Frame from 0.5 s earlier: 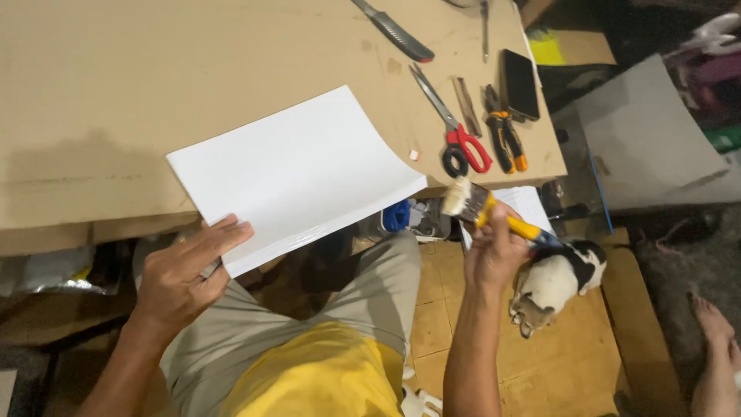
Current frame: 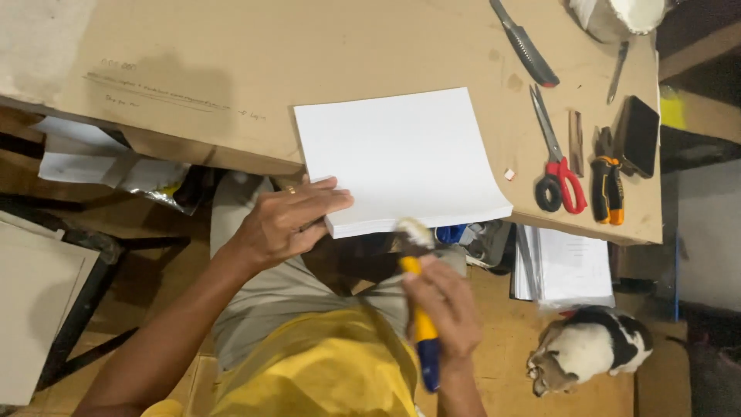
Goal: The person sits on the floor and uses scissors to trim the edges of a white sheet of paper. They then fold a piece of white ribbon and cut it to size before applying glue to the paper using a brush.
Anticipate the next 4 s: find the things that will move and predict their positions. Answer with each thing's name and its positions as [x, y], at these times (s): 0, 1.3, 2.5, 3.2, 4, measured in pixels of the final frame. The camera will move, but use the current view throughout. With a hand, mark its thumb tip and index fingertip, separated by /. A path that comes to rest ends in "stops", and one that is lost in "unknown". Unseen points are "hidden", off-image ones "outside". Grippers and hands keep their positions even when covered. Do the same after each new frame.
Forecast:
paintbrush with yellow and blue handle: [420, 301] [638, 5] [539, 238] [495, 246] [456, 247]
stack of white paper: [396, 160] [376, 154] [397, 116] [402, 117] [403, 124]
left hand: [324, 219]/[344, 201] [287, 189]/[308, 163] [318, 162]/[331, 142] [321, 169]/[335, 149] [322, 175]/[334, 150]
right hand: [397, 286]/[410, 278] outside [572, 242]/[579, 207] [483, 225]/[486, 227] [447, 235]/[451, 229]

